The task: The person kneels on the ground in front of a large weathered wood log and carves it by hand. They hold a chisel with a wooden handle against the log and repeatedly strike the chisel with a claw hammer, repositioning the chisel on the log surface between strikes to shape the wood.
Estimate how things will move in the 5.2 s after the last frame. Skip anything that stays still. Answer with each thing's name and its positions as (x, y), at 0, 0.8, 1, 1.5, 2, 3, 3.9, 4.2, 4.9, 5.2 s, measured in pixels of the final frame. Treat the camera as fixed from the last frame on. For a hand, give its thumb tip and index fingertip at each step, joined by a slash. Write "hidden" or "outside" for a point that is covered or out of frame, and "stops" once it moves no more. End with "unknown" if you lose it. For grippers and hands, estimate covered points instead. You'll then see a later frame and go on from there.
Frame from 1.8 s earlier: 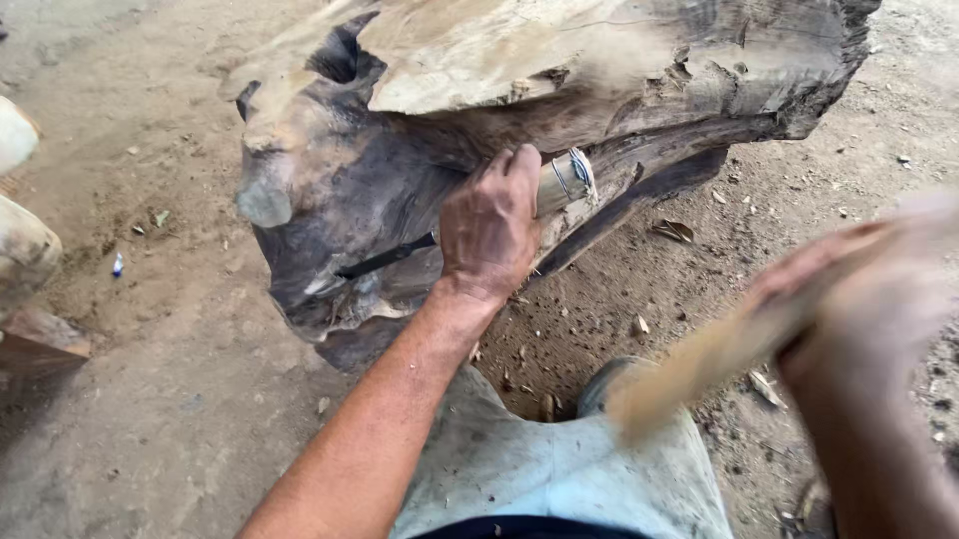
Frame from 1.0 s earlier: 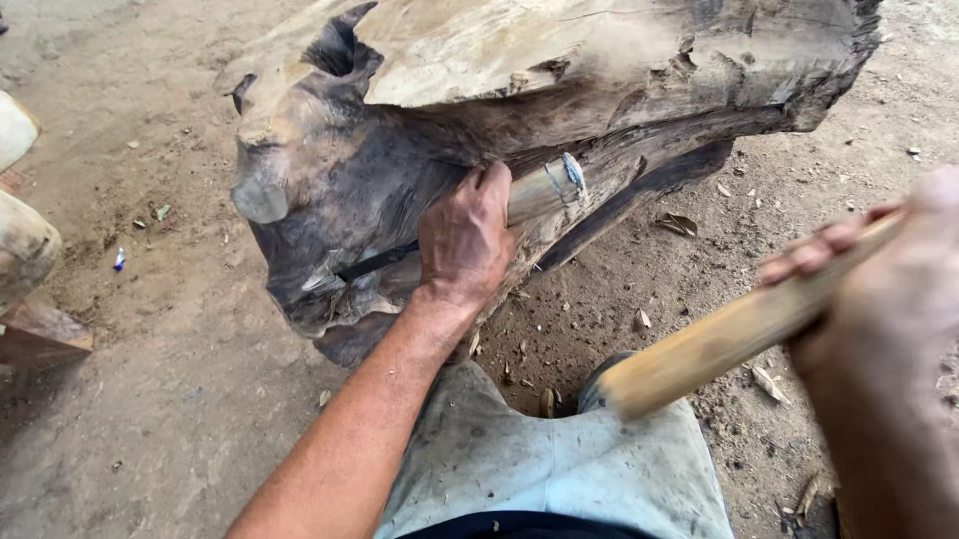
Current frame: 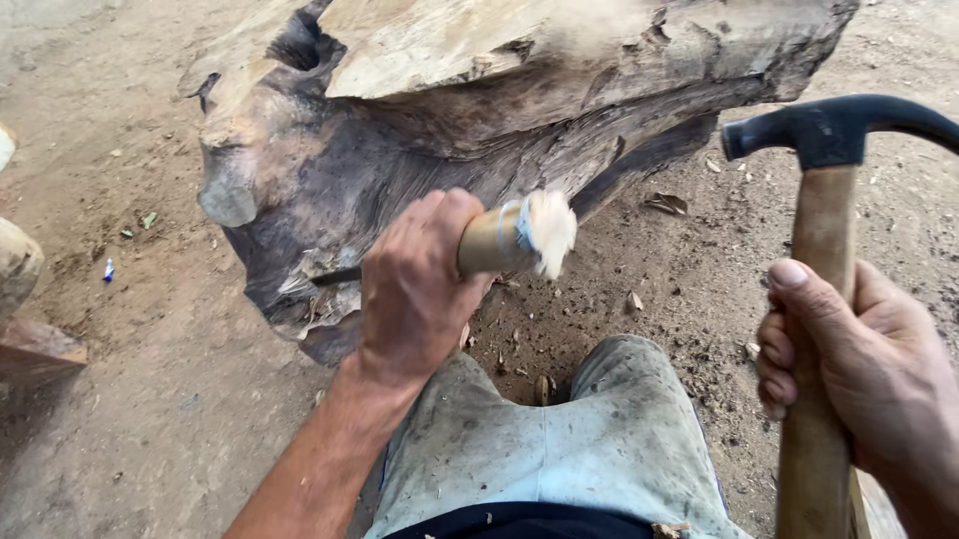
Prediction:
chisel with wire-wrapped wooden handle: (479, 244) (490, 188) (493, 186) (500, 191) (506, 186) (502, 173) (475, 210) (476, 206) (283, 298) (152, 322)
claw hammer with wooden handle: (821, 292) (864, 237) (867, 275) (859, 266) (838, 241) (719, 266) (654, 289) (659, 291) (685, 348) (717, 360)
left hand: (484, 232)/(473, 218) (493, 182)/(470, 171) (492, 177)/(483, 165) (506, 185)/(483, 168) (501, 192)/(485, 168) (508, 179)/(473, 158) (468, 211)/(462, 192) (459, 203)/(447, 202) (322, 305)/(261, 291) (210, 303)/(160, 300)
right hand: (792, 277)/(786, 297) (891, 198)/(832, 234) (925, 180)/(865, 199) (902, 214)/(832, 241) (799, 177)/(761, 208) (742, 249)/(711, 262) (627, 276)/(631, 300) (653, 279)/(659, 307) (649, 361)/(661, 364) (681, 371)/(691, 373)

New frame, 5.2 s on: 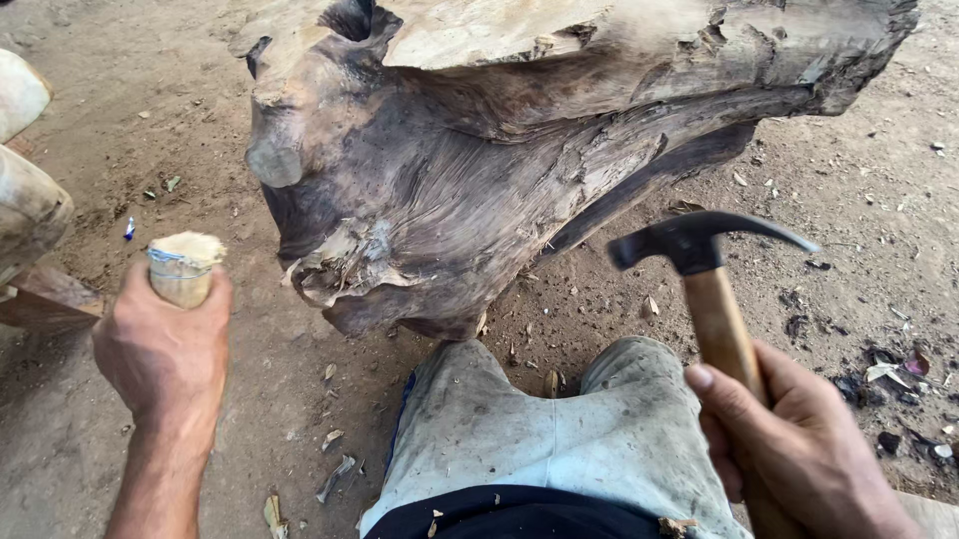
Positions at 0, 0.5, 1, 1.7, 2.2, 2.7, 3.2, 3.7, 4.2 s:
chisel with wire-wrapped wooden handle: (180, 277) (542, 231) (489, 225) (475, 223) (522, 262) (473, 245) (455, 203) (497, 265) (499, 223)
claw hammer with wooden handle: (734, 367) (833, 323) (815, 315) (699, 314) (760, 316) (744, 300) (806, 266) (765, 267) (797, 292)
left hand: (237, 264)/(189, 256) (586, 213)/(556, 192) (531, 221)/(504, 183) (501, 219)/(465, 197) (565, 239)/(542, 220) (518, 233)/(490, 209) (489, 203)/(461, 185) (550, 252)/(518, 233) (554, 202)/(517, 183)
right hand: (698, 374)/(707, 378) (791, 332)/(792, 348) (786, 341)/(780, 345) (667, 323)/(656, 351) (717, 333)/(713, 357) (699, 322)/(694, 342) (684, 266)/(667, 301) (718, 280)/(715, 306) (770, 305)/(743, 324)

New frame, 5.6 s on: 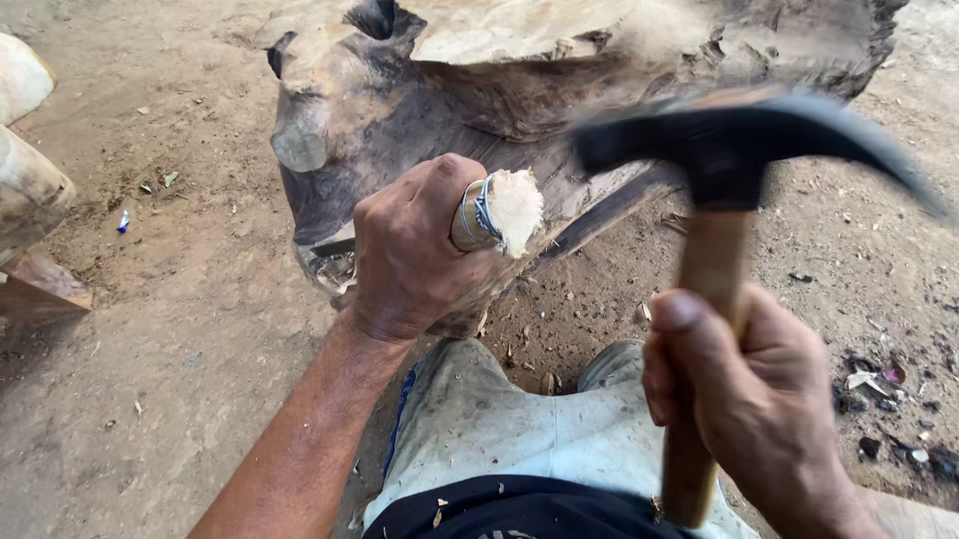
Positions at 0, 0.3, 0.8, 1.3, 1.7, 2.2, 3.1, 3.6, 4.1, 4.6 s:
chisel with wire-wrapped wooden handle: (469, 220) (441, 219) (506, 270) (549, 201) (569, 175) (546, 147) (550, 136) (556, 140) (532, 133) (551, 109)
claw hammer with wooden handle: (710, 292) (650, 303) (725, 314) (780, 328) (792, 332) (812, 308) (857, 244) (852, 235) (744, 241) (812, 215)
left hand: (508, 205)/(480, 180) (488, 206)/(453, 184) (546, 252)/(515, 234) (596, 197)/(564, 161) (623, 158)/(587, 130) (605, 125)/(567, 104) (593, 135)/(557, 105) (601, 134)/(562, 119) (587, 126)/(545, 104) (569, 93)/(541, 82)
right hand: (670, 300)/(660, 334) (611, 308)/(626, 332) (690, 312)/(682, 338) (763, 328)/(736, 355) (786, 331)/(752, 358) (811, 307)/(774, 337) (888, 153)/(800, 211) (834, 266)/(807, 307) (725, 223)/(712, 262) (843, 134)/(772, 182)

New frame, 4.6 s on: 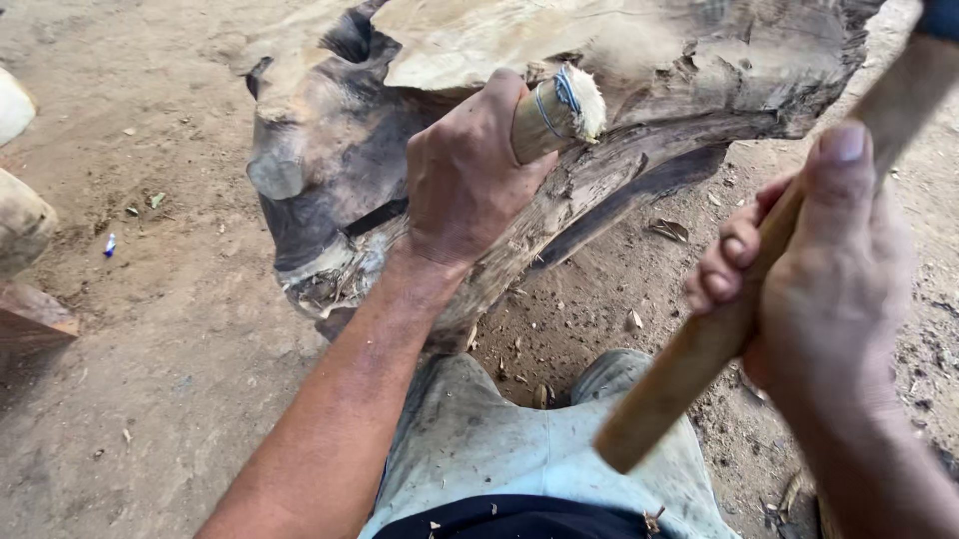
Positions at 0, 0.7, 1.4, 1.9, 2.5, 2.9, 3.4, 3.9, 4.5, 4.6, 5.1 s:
chisel with wire-wrapped wooden handle: (529, 129) (540, 175) (520, 182) (511, 156) (545, 139) (551, 152) (540, 164) (532, 150) (543, 141) (544, 140) (533, 150)
claw hammer with wooden handle: (787, 232) (834, 265) (841, 277) (774, 219) (710, 254) (740, 247) (803, 258) (827, 249) (771, 230) (774, 225) (701, 286)
left hand: (547, 112)/(518, 102) (580, 174)/(540, 144) (569, 165)/(526, 144) (554, 144)/(513, 123) (561, 133)/(533, 109) (549, 148)/(530, 142) (550, 154)/(528, 132) (543, 144)/(516, 122) (534, 141)/(516, 119) (536, 140)/(519, 119) (522, 162)/(505, 140)
right hand: (812, 153)/(746, 200) (861, 222)/(809, 260) (883, 237)/(816, 268) (745, 217)/(722, 250) (743, 227)/(717, 271) (718, 207)/(698, 254) (813, 238)/(773, 279) (863, 196)/(793, 240) (764, 148)/(720, 206) (775, 149)/(715, 205) (695, 225)/(682, 262)

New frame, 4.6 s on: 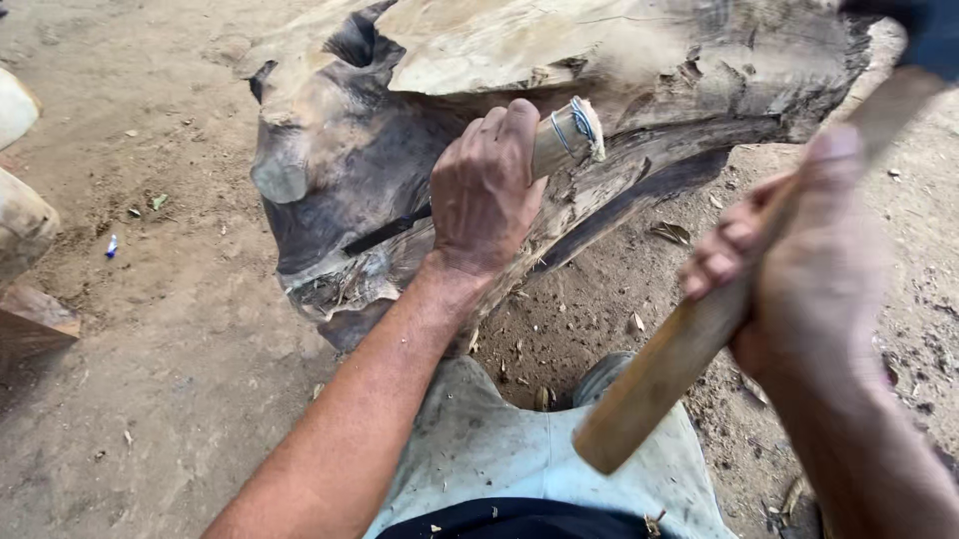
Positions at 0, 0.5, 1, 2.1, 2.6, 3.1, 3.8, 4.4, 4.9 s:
chisel with wire-wrapped wooden handle: (547, 145) (536, 155) (551, 187) (517, 205) (518, 160) (526, 163) (536, 167) (549, 224) (560, 199)
claw hammer with wooden handle: (779, 232) (705, 292) (868, 272) (916, 372) (881, 218) (899, 267) (702, 293) (862, 289) (869, 262)
left hand: (539, 145)/(522, 124) (525, 166)/(509, 145) (567, 179)/(541, 158) (546, 183)/(514, 168) (536, 146)/(508, 134) (534, 148)/(514, 134) (538, 171)/(521, 150) (572, 218)/(542, 191) (598, 205)/(552, 177)
right hand: (780, 156)/(720, 211) (699, 230)/(686, 267) (897, 181)/(839, 215) outside/(930, 284) (844, 212)/(811, 252) (912, 177)/(849, 178) (686, 287)/(678, 319) (867, 274)/(837, 303) (850, 249)/(805, 272)

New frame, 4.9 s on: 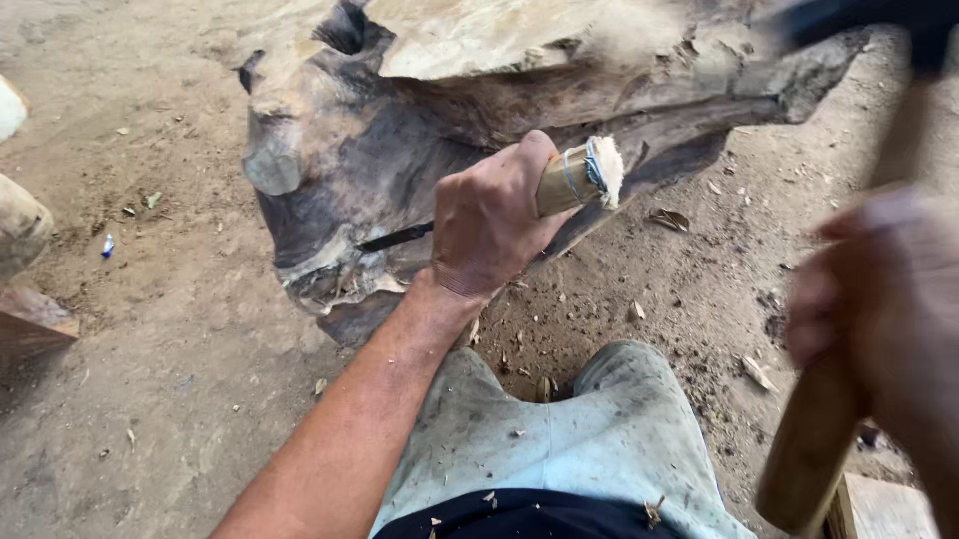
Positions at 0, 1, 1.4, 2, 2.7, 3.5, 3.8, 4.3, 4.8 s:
chisel with wire-wrapped wooden handle: (556, 184) (555, 176) (492, 260) (506, 196) (519, 136) (551, 146) (546, 155) (555, 225) (497, 192)
claw hammer with wooden handle: (869, 240) (813, 276) (836, 285) (915, 257) (910, 305) (911, 277) (788, 265) (860, 263) (926, 388)
left hand: (595, 189)/(548, 161) (550, 174)/(533, 169) (523, 241)/(489, 236) (554, 182)/(514, 169) (553, 143)/(515, 116) (560, 148)/(534, 132) (559, 155)/(534, 148) (580, 194)/(553, 191) (559, 183)/(509, 164)
right hand: (849, 227)/(804, 252) (886, 208)/(832, 190) (812, 298)/(806, 318) (903, 264)/(847, 290) (939, 178)/(860, 196) (951, 150)/(873, 167) (778, 238)/(754, 262) (835, 281)/(821, 307) outside/(910, 222)

